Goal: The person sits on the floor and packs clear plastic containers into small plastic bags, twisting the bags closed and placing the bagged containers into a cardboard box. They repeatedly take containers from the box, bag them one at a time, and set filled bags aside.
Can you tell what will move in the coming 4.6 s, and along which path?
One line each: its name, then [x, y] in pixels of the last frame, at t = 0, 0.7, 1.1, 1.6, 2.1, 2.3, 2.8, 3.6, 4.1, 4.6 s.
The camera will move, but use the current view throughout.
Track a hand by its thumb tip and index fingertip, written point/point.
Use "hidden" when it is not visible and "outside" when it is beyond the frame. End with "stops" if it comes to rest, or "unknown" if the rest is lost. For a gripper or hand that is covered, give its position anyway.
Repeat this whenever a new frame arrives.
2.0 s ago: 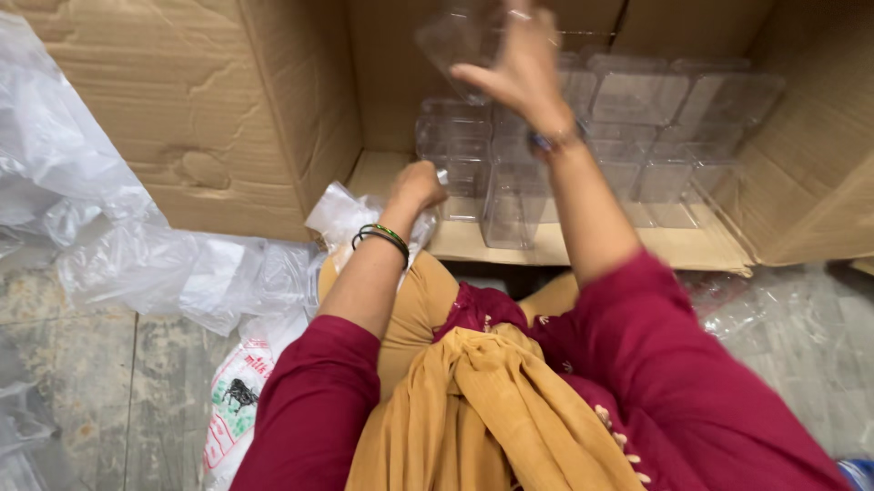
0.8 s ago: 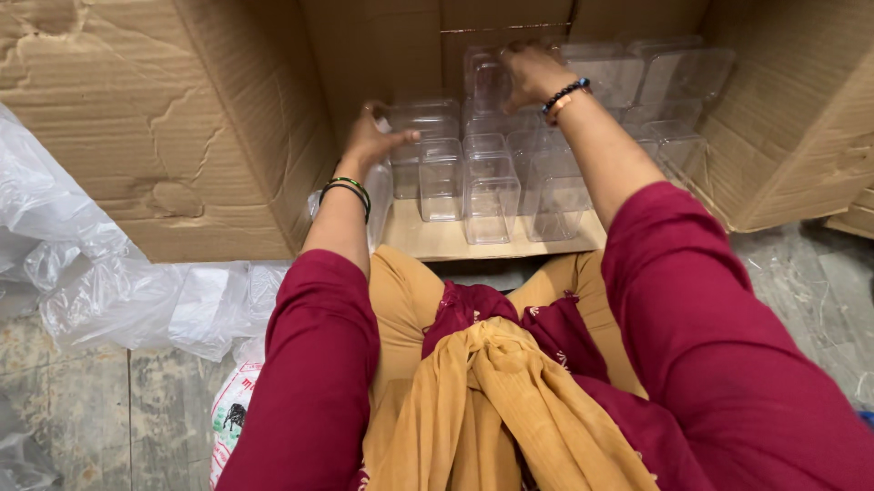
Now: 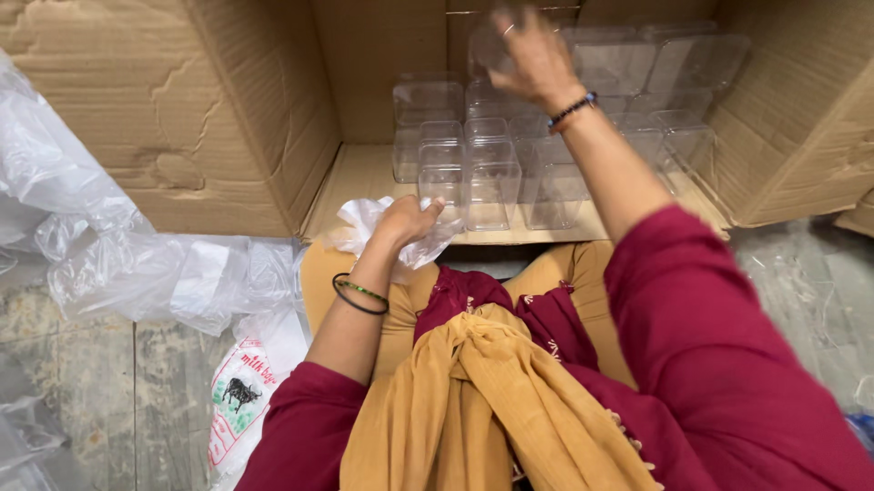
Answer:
clear plastic container: [500, 48] [588, 198] stops
clear plastic container: hidden [507, 53] [497, 52] [525, 30] [640, 193] stops
clear plastic container: [610, 65] [610, 65] [610, 65] [610, 65] [610, 65] [610, 65] [592, 71] [796, 131] [707, 195] [707, 195]
clear plastic container: [698, 68] [698, 68] [698, 68] [698, 68] [698, 68] [698, 68] [698, 68] [698, 68] [698, 68] [672, 66]
bunch of thin plastic bags: [389, 232] [379, 232] [384, 229] [377, 232] [371, 227] [369, 230] [370, 232] [364, 230] [366, 232] [373, 237]
left hand: [443, 203]/[415, 213] [441, 220]/[412, 203] [438, 220]/[417, 199] [437, 223]/[419, 206] [434, 220]/[411, 201] [433, 222]/[407, 208] [436, 222]/[413, 205] [429, 224]/[402, 208] [430, 226]/[403, 209] [435, 232]/[414, 206]
right hand: [487, 68]/[489, 10] [606, 140]/[664, 106] [479, 74]/[478, 3] [515, 51]/outside [630, 213]/[685, 173] [627, 130]/[700, 78] [572, 101]/[574, 36] [723, 160]/[845, 119] [664, 114]/[746, 46] [631, 75]/outside

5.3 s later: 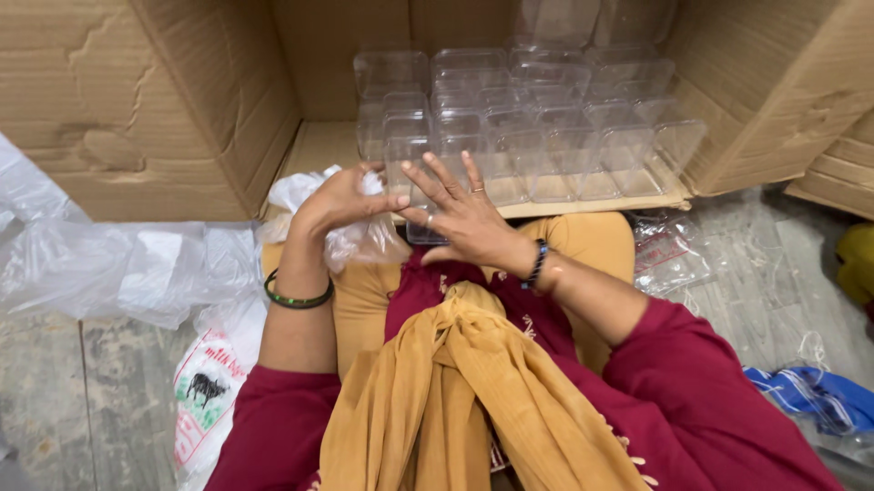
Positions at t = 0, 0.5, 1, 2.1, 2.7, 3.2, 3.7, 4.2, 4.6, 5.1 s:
clear plastic container: [421, 205] [428, 199] [431, 204] [426, 198] [426, 199] [427, 223] stops
clear plastic container: [557, 19] [552, 18] [546, 24] [486, 199] stops
clear plastic container: [632, 25] [632, 25] hidden [620, 19] [641, 2] [476, 237] [454, 268] [445, 302] [434, 285] [426, 297]
bunch of thin plastic bags: [341, 221] [340, 224] [337, 223] [340, 222] [334, 226] [418, 286] [406, 330] [399, 344] [374, 353] [374, 361]
left hand: [401, 202]/[377, 169] [403, 217]/[379, 172] [401, 222]/[379, 172] [402, 224]/[374, 173] [393, 220]/[370, 172] [458, 226]/[454, 166] [421, 267]/[384, 220] [383, 270]/[411, 226] [411, 282]/[393, 222] [414, 289]/[396, 233]
right hand: [426, 257]/[398, 203] [521, 47]/outside [532, 71]/[586, 1] [597, 35]/outside outside [479, 203]/[470, 180] [511, 261]/[501, 243] [470, 311]/[490, 278] [464, 307]/[479, 246] [463, 317]/[471, 257]

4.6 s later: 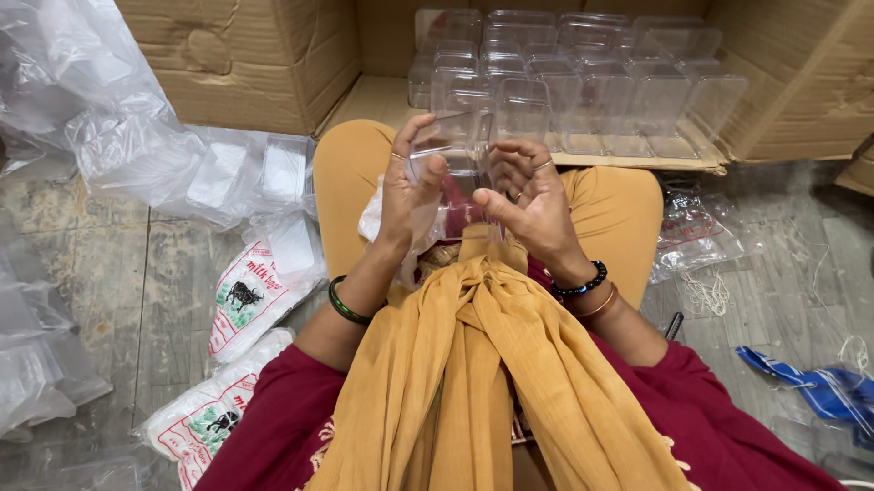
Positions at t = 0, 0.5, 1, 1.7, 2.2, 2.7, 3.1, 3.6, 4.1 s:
clear plastic container: [457, 170] [448, 182] [412, 192] [396, 188] [391, 177] [437, 215] [494, 241] [567, 141] [557, 138]
bunch of thin plastic bags: [396, 229] [395, 239] [383, 260] [373, 244] [370, 232] [374, 273] [418, 256] [400, 186] [406, 180]
left hand: [437, 161]/[428, 117] [439, 171]/[430, 128] [401, 180]/[393, 153] [369, 163]/[367, 150] [340, 163]/[363, 152] [403, 224]/[398, 159] [467, 243]/[477, 168] [432, 106]/[417, 100] [421, 90]/[412, 90]
right hand: [481, 197]/[502, 145] [480, 208]/[494, 157] [441, 204]/[452, 167] [442, 219]/[436, 185] [415, 245]/[426, 178] [460, 271]/[474, 204] [540, 251]/[487, 211] [561, 169]/[602, 126] [479, 24]/outside

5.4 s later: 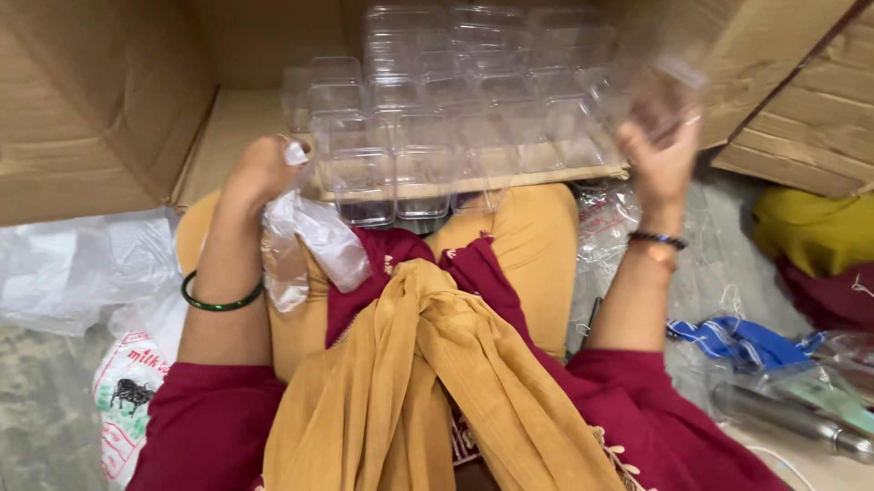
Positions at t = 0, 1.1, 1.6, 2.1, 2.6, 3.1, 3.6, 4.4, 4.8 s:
clear plastic container: [662, 102] hidden hidden hidden [526, 172] stops
clear plastic container: [406, 30] [398, 35] [388, 37] [480, 89] [585, 147] [577, 169] stops
clear plastic container: hidden hidden hidden hidden [402, 29] [402, 29] [397, 1] [555, 96] [634, 144]
bunch of thin plastic bags: [307, 239] [320, 232] [317, 237] [311, 245] [293, 235] [305, 236] [313, 240] [305, 245] [290, 221]
left hand: [311, 160]/[305, 152] [326, 165]/[316, 152] [328, 168]/[317, 152] [311, 166]/[314, 152] [301, 164]/[290, 148] [304, 162]/[298, 149] [318, 170]/[312, 152] [306, 171]/[304, 153] [272, 135]/[274, 125]
right hand: [611, 127]/[665, 73] [409, 58]/outside [417, 50]/[360, 17] unknown

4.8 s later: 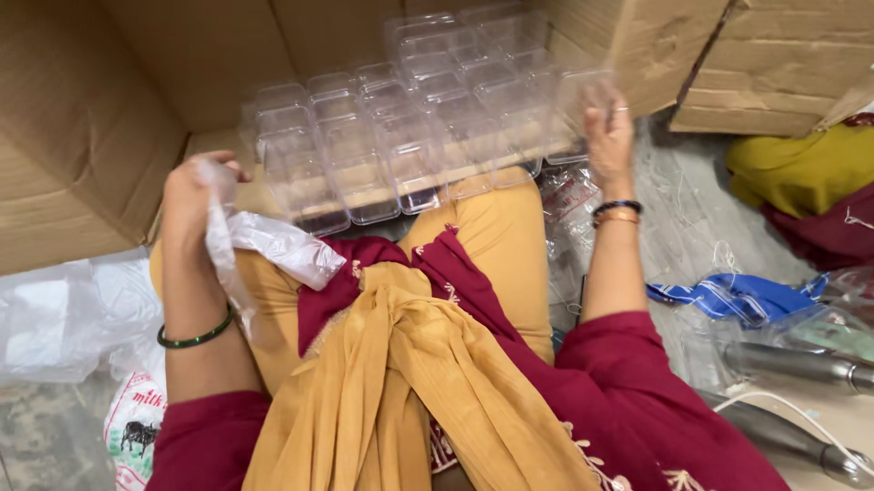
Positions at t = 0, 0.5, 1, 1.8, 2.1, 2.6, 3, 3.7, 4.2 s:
clear plastic container: [579, 116] [585, 132] [572, 244] [572, 244] [572, 244] [572, 244] [580, 217] [499, 286] [487, 299]
bunch of thin plastic bags: [266, 245] [294, 295] [311, 299] [337, 306] [346, 304] [424, 276] [428, 259] stops
left hand: [236, 167]/[238, 159] [232, 204]/[246, 190] [292, 205]/[271, 181] [329, 235]/[324, 259] [341, 244]/[344, 259] [442, 240]/[431, 233] [446, 215]/[433, 222] [447, 233]/[445, 214] [448, 219]/[432, 214]
right hand: [586, 110]/[602, 77] [587, 138]/[616, 117] [328, 219]/[319, 196] [372, 217]/[370, 227] [391, 219]/[383, 229] [484, 220]/[480, 227] [564, 230]/[613, 200] [486, 232]/[490, 208] [488, 218]/[494, 208]

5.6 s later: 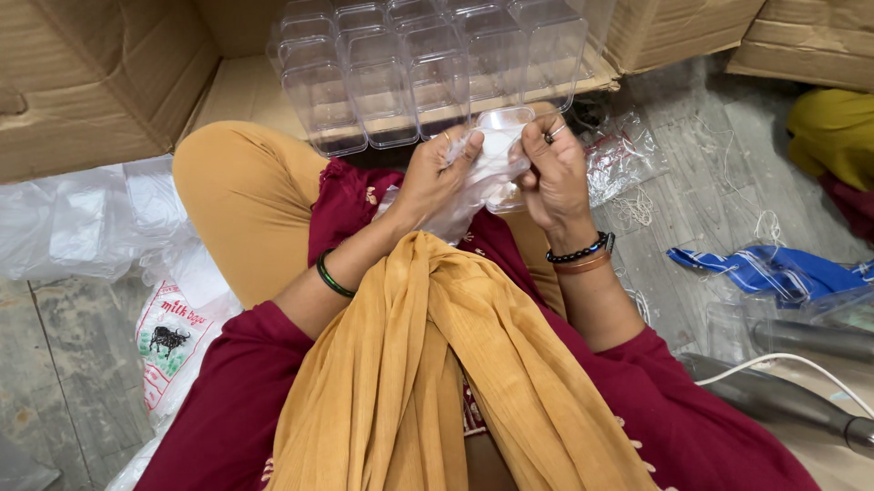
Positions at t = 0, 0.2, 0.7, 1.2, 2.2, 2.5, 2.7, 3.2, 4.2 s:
clear plastic container: [505, 161] [505, 161] [512, 155] [526, 171] [185, 261] [179, 259] stops
bunch of thin plastic bags: [457, 198] [426, 209] [461, 209] [470, 226] [255, 357] [232, 286] [275, 231] [315, 189] [339, 210]
small clear plastic bag: [492, 164] [491, 175] [494, 150] [531, 160] [188, 268] [181, 264] [173, 261] stops
left hand: [484, 137]/[487, 152] [448, 133]/[462, 158] [482, 132]/[498, 130] [496, 156]/[494, 174] [178, 264]/[187, 285] [165, 205]/[168, 196] [160, 162]/[190, 132] [293, 143]/[288, 132] [324, 159]/[318, 161]
right hand: [533, 131]/[530, 133] [544, 150]/[541, 146] [549, 115]/[550, 126] [545, 171]/[537, 184] [382, 180]/[395, 176] [331, 171]/[331, 149] [281, 188]/[270, 160] [321, 143]/[321, 132] [363, 135]/[360, 136]

